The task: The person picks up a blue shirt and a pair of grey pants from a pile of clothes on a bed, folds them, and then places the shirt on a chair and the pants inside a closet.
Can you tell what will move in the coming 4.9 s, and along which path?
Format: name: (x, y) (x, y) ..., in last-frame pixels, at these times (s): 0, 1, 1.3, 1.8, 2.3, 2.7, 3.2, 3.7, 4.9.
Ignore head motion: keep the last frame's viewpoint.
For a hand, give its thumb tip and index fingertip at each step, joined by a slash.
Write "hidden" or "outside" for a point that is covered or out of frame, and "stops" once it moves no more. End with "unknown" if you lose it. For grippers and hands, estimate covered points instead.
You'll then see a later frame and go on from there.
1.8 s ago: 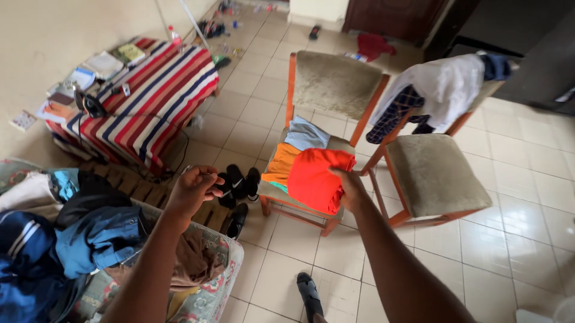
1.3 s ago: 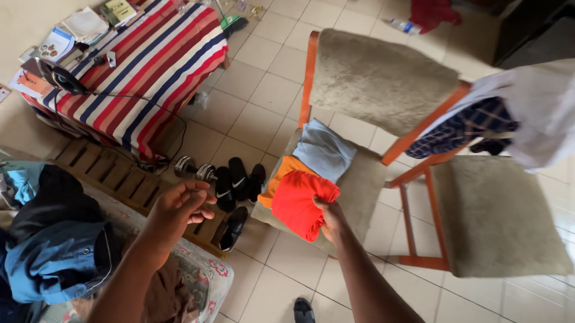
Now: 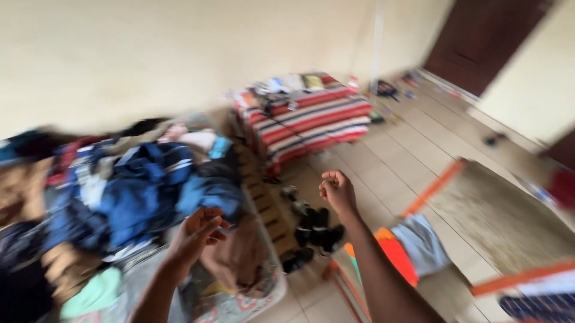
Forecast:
black garment: hidden (38, 276) (38, 276) (38, 276) (38, 276) (38, 276) (38, 276) (38, 276) outside
left hand: (217, 219)/(221, 214) outside outside outside outside outside outside outside outside
right hand: (325, 183)/(323, 177) outside outside outside outside outside outside outside/(2, 266) outside

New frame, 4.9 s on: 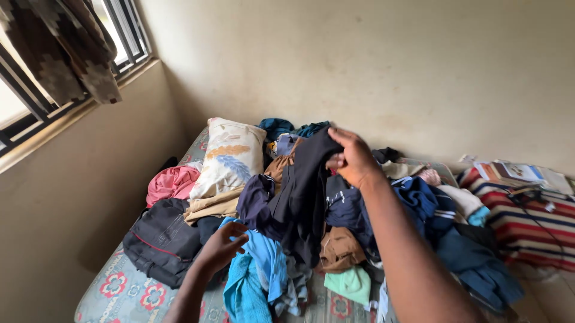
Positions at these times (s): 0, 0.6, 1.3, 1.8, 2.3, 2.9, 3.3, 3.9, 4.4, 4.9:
black garment: (301, 193) (336, 300) outside outside outside outside outside outside outside outside
left hand: (248, 237)/(246, 230) (278, 265)/(283, 258) (413, 308)/(417, 284) outside/(400, 313) outside outside outside outside outside outside
right hand: (331, 129)/(329, 132) (457, 206)/(451, 218) outside outside outside outside outside outside outside outside

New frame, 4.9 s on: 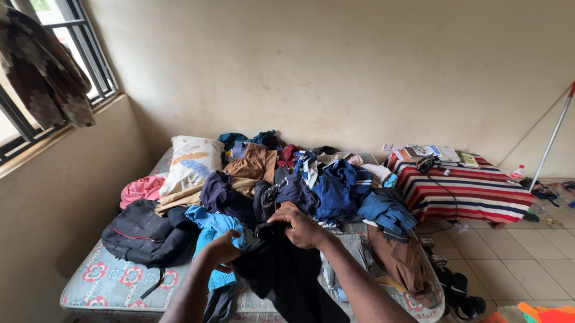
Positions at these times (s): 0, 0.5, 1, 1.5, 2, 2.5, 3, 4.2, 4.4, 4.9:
black garment: (283, 274) (284, 256) (271, 246) (290, 244) (294, 240) (284, 230) (283, 240) (281, 207) (281, 204) (276, 249)
left hand: (242, 254)/(238, 234) (222, 222)/(221, 227) (215, 172)/(225, 173) (248, 232)/(247, 209) (251, 219)/(240, 212) (247, 191)/(243, 185) (250, 207)/(241, 194) (257, 176)/(254, 173) (264, 214)/(258, 193) (284, 232)/(285, 221)
right hand: (289, 229)/(271, 222) (305, 224)/(295, 211) (307, 233)/(312, 222) (336, 214)/(333, 206) (338, 204)/(341, 208) (339, 194)/(332, 196) (334, 193)/(336, 188) (304, 183)/(297, 179) (309, 171)/(293, 173) (320, 211)/(323, 210)

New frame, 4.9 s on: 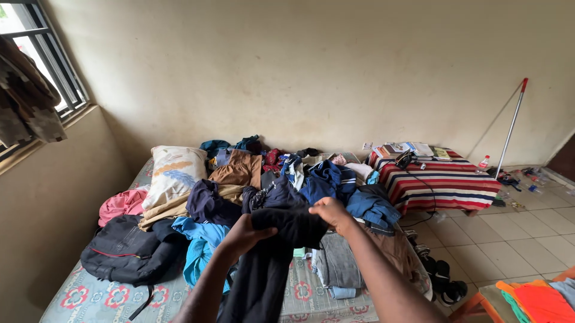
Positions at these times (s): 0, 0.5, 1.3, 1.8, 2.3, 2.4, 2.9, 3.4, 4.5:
black garment: (270, 251) (289, 263) (291, 219) (286, 218) (296, 242) (294, 243) (277, 230) (258, 266) (442, 282)
left hand: (277, 233)/(276, 222) (283, 241)/(276, 226) (244, 229)/(269, 239) (252, 206)/(272, 208) (265, 208)/(288, 215) (266, 207)/(286, 214) (254, 221)/(242, 228) (237, 232)/(245, 238) (419, 271)/(404, 244)
right hand: (310, 210)/(313, 209) (295, 252)/(279, 223) (299, 185)/(292, 194) (305, 201)/(310, 199) (284, 219)/(305, 228) (284, 226)/(295, 227) (291, 215)/(284, 217) (274, 249)/(285, 215) (465, 266)/(463, 236)

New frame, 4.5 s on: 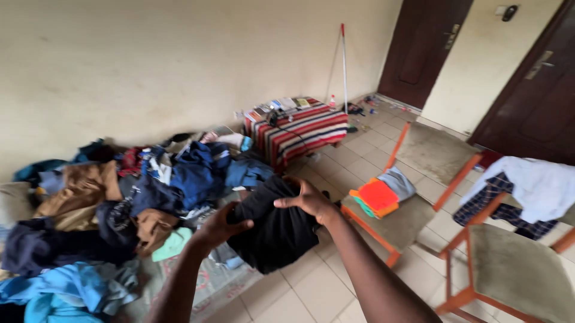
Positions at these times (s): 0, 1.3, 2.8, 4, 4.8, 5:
black garment: (273, 224) (360, 137) (391, 184) (393, 152) hidden hidden
left hand: (252, 224)/(244, 205) (325, 109)/(328, 119) (370, 128)/(374, 141) (267, 157)/(277, 162) outside outside
right hand: (277, 205)/(282, 179) (368, 143)/(371, 145) (396, 195)/(395, 201) (290, 163)/(287, 161) (141, 258)/(138, 257) (102, 272)/(101, 274)

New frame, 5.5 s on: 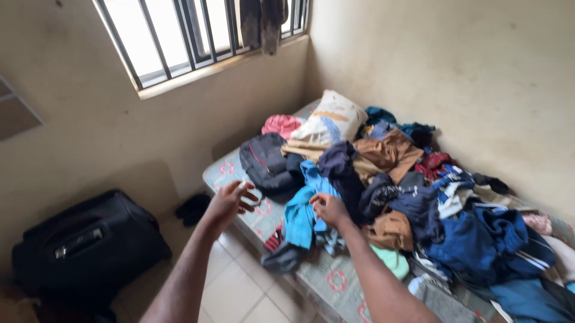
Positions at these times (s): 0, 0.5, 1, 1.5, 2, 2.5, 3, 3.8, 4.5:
light blue shirt: (320, 182) (320, 182) (320, 182) (320, 182) (320, 182) (331, 186) (326, 163) (317, 115) (303, 214)
left hand: (245, 182)/(254, 190) (209, 145)/(217, 152) (228, 139)/(234, 146) (260, 135)/(264, 142) (272, 130)/(275, 136) (278, 139)/(281, 144) (292, 133)/(295, 138) (299, 127)/(300, 140) (317, 185)/(342, 166)
right hand: (315, 205)/(312, 206) (302, 191)/(299, 191) (306, 190)/(304, 189) (307, 181)/(310, 178) (310, 173)/(315, 171) (313, 172)/(316, 171) (337, 144)/(335, 144) (362, 77)/(355, 76) (371, 155)/(363, 150)

